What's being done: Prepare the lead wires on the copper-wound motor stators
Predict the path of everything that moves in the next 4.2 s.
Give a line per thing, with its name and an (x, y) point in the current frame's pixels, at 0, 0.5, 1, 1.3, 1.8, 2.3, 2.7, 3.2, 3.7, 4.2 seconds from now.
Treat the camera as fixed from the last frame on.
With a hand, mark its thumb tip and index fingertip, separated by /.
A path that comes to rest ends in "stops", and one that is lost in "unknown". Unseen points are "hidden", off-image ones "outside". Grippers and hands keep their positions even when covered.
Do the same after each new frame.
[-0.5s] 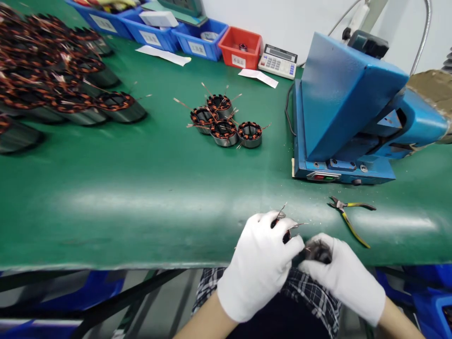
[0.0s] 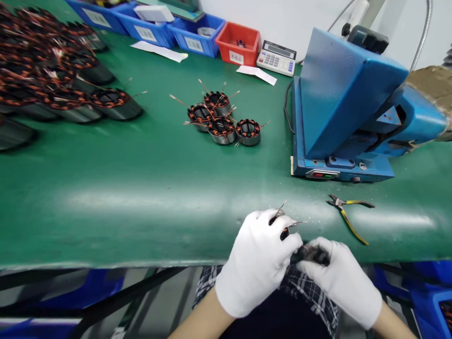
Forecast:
copper-wound motor stator: (280, 232) (281, 231) (281, 234) (271, 237) (276, 230) (277, 232) (277, 238) (288, 236) (288, 236) (286, 228)
yellow-handled wire cutters: (343, 207) (343, 207) (343, 207) (343, 207) (334, 251) (315, 258) (339, 271) (324, 265) (319, 266) (340, 270)
left hand: (280, 248)/(294, 246) (284, 246)/(297, 244) (289, 248)/(295, 248) (318, 274)/(328, 264) (284, 243)/(296, 237) (285, 239)/(300, 236) (292, 247)/(302, 240) (290, 248)/(306, 249) (291, 249)/(307, 249) (295, 236)/(305, 230)
right hand: (298, 258)/(301, 264) (303, 254)/(308, 272) (341, 227)/(344, 228) (341, 213)/(355, 196) (316, 259)/(310, 251) (301, 267)/(297, 256) (326, 275)/(315, 265) (314, 277)/(305, 266) (308, 275)/(307, 263) (322, 278)/(312, 281)

